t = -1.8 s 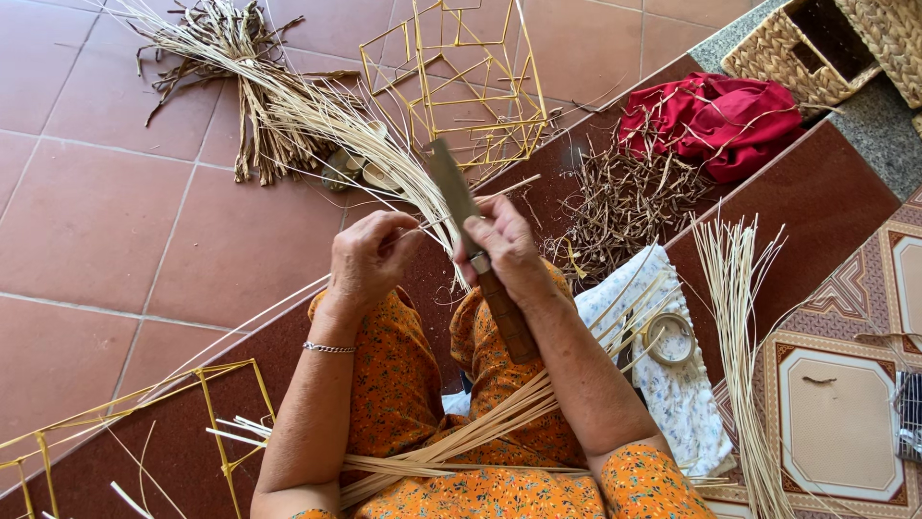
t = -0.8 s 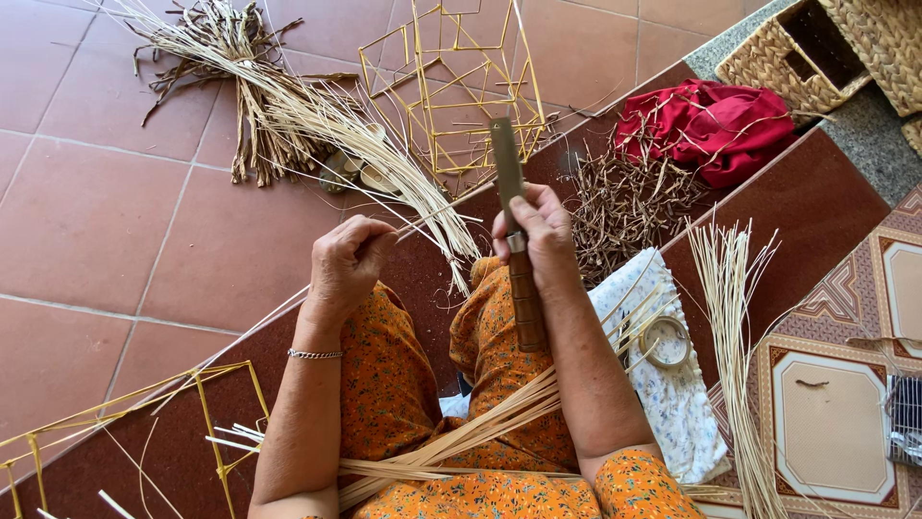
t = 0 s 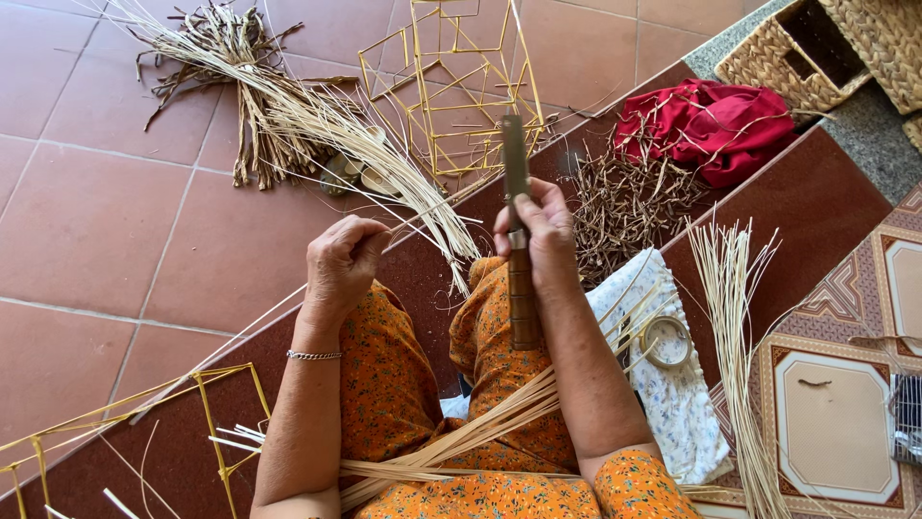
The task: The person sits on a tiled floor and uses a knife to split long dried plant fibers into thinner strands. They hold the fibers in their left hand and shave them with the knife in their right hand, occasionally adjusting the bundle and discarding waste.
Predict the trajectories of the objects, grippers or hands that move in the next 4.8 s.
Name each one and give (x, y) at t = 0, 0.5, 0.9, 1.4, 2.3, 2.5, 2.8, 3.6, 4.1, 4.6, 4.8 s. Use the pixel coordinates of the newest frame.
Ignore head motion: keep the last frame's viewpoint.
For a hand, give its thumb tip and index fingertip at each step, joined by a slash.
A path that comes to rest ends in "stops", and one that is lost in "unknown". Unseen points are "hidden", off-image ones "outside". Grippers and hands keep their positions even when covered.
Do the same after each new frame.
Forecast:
wooden-handled knife: (519, 232) (501, 237) (487, 250) (478, 255) (466, 259) (475, 254) (487, 241) (475, 246) (473, 246) (487, 240) (485, 239)
thin pale fiber strand: (310, 285) (287, 279) (225, 212) (392, 190) (603, 138) (610, 139) (597, 146) (511, 181) (479, 191) (444, 206) (435, 210)
left hand: (393, 230)/(390, 232) (401, 218)/(394, 219) (399, 209)/(398, 193) (388, 197)/(395, 184) (422, 223)/(417, 219) (414, 225)/(409, 221) (396, 225)/(391, 227) (407, 222)/(402, 220) (406, 222)/(407, 212) (404, 220)/(398, 221) (397, 222)/(392, 222)
right hand: (511, 198)/(510, 187) (497, 201)/(488, 179) (478, 214)/(466, 190) (470, 226)/(461, 179) (456, 228)/(450, 215) (465, 221)/(462, 211) (482, 207)/(481, 200) (474, 211)/(475, 203) (471, 212)/(472, 202) (485, 206)/(486, 197) (485, 204)/(489, 195)

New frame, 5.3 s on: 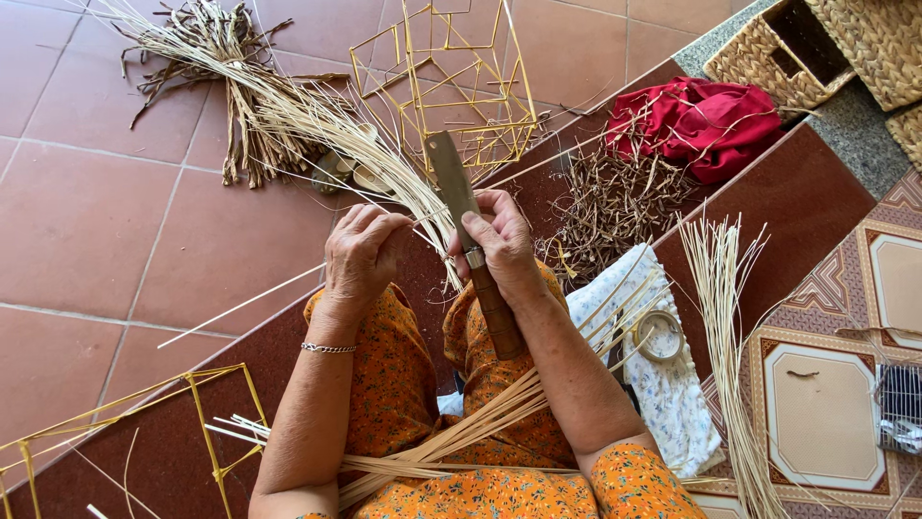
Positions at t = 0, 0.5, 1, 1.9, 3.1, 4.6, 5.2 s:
wooden-handled knife: (473, 247) (489, 235) (467, 250) (492, 230) (509, 227) (476, 208) (556, 228)
thin pale fiber strand: (403, 228) (379, 229) (360, 251) (317, 253) outside hidden hidden
left hand: (410, 225)/(407, 221) (390, 224)/(385, 223) (407, 229)/(405, 225) (373, 230)/(366, 230) (66, 425)/(69, 421) (332, 430)/(332, 420) (326, 395)/(324, 389)
right hand: (466, 214)/(467, 205) (490, 201)/(494, 191) (463, 217)/(465, 207) (497, 198)/(501, 188) (512, 212)/(510, 189) (475, 171)/(467, 156) (542, 176)/(518, 159)

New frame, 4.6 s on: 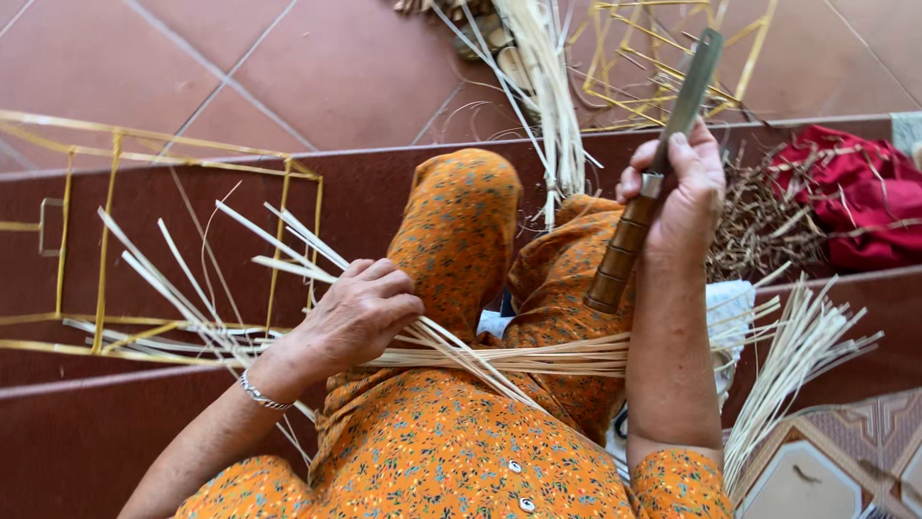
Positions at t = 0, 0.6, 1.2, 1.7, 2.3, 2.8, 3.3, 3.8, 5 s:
wooden-handled knife: (655, 173) (829, 226) (678, 333) (578, 372) (651, 223) (610, 228) (617, 234) (631, 230) (636, 216)
thin pale fiber strand: hidden (469, 310) (496, 300) (558, 222) outside (405, 4) (492, 53) (463, 123) (537, 132)
left hand: (410, 322)/(415, 314) (423, 287)/(422, 281) (457, 289)/(455, 279) (461, 245)/(462, 241) outside (446, 20)/(442, 24) (525, 82)/(513, 98) (570, 123)/(579, 108) (540, 135)/(549, 132)
right hand: (681, 134)/(680, 114) (865, 161)/(825, 131) (687, 298)/(661, 249) (578, 345)/(541, 298) (684, 161)/(638, 121) (635, 187)/(606, 132) (634, 172)/(629, 108) (635, 201)/(638, 121) (700, 161)/(636, 116)

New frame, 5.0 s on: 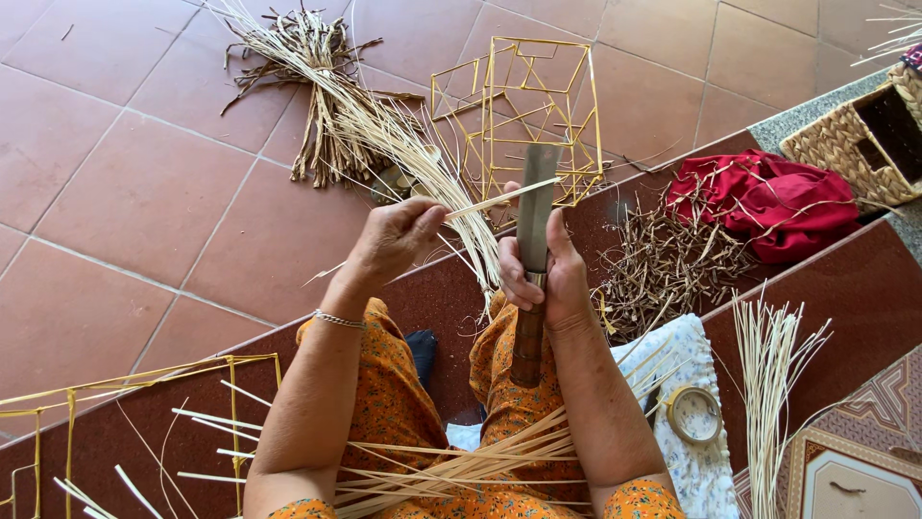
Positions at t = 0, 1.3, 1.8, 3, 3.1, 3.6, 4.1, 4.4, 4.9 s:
wooden-handled knife: (533, 265) (506, 275) (520, 271) (502, 273) stops
thin pale fiber strand: (435, 219) (436, 222) (433, 227) (454, 212) (454, 214) (459, 210) (446, 221) (461, 215) (465, 212)
left hand: (443, 219)/(450, 214) (462, 223)/(458, 217) (459, 228)/(461, 222) (464, 217)/(462, 214) stops
right hand: (563, 209)/(507, 187) (521, 217)/(472, 208) (538, 206)/(473, 202) (519, 216)/(468, 208) (517, 215)/(468, 213) (514, 213)/(466, 205) (521, 206)/(466, 208) (517, 208)/(469, 207) (517, 212)/(469, 214)

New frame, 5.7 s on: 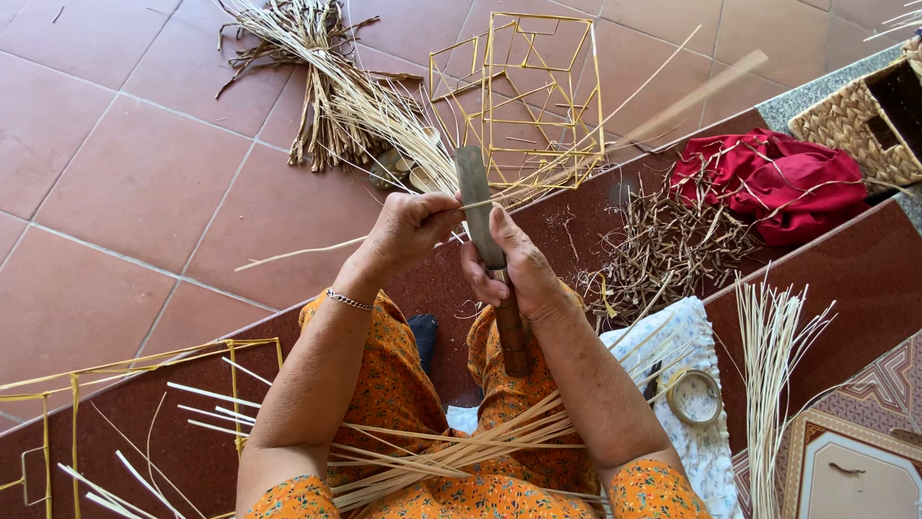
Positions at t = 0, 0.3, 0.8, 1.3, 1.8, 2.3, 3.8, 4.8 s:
wooden-handled knife: (494, 262) (527, 248) (497, 261) (502, 257) (496, 258) (510, 251) (509, 250) (496, 255)
thin pale fiber strand: (493, 200) (513, 185) (519, 193) (556, 180) (586, 167) (603, 166) (613, 168) (631, 157)
left hand: (464, 217)/(467, 209) (440, 219)/(444, 201) (456, 216)/(462, 204) (452, 213)/(453, 208) (459, 208)/(461, 199) (443, 207)/(446, 199) (451, 207)/(453, 200) (447, 204)/(446, 205)
right hand: (507, 209)/(461, 202) (553, 193)/(500, 174) (511, 206)/(461, 201) (525, 198)/(469, 187) (512, 200)/(465, 209) (535, 194)/(480, 184) (528, 193)/(468, 194) (514, 195)/(457, 193)

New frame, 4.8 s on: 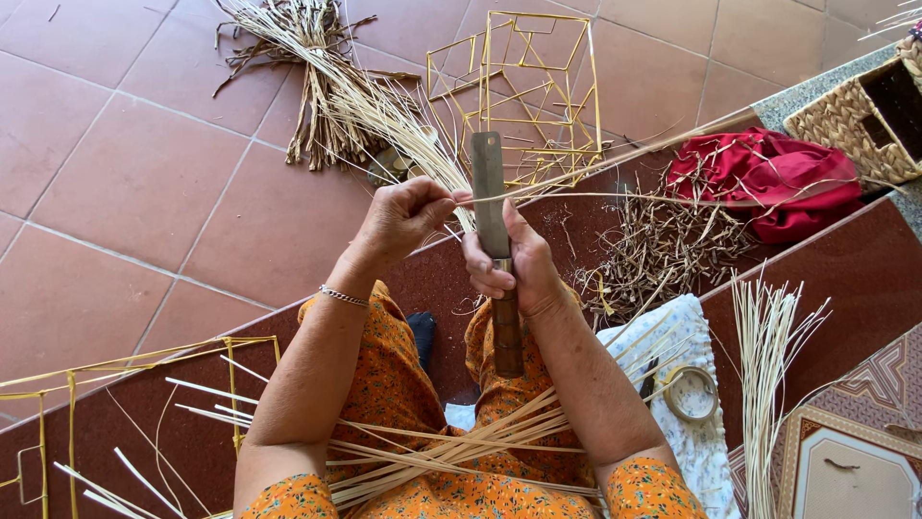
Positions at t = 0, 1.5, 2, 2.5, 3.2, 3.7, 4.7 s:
wooden-handled knife: (498, 255) (503, 250) (510, 245) (488, 257) (489, 286) (492, 310) (609, 239)
thin pale fiber strand: (634, 161) (658, 153) (674, 157) (670, 143) (554, 107) (452, 105) (593, 186)
left hand: (451, 205)/(449, 206) (461, 210)/(456, 212) (450, 210)/(449, 214) (464, 207)/(460, 215) (480, 190)/(481, 188) (448, 165)/(455, 164) (452, 218)/(461, 219)
right hand: (517, 197)/(461, 194) (522, 198)/(465, 202) (539, 192)/(482, 191) (505, 204)/(467, 219) (464, 215)/(453, 240) (445, 228)/(432, 249) (651, 212)/(608, 191)

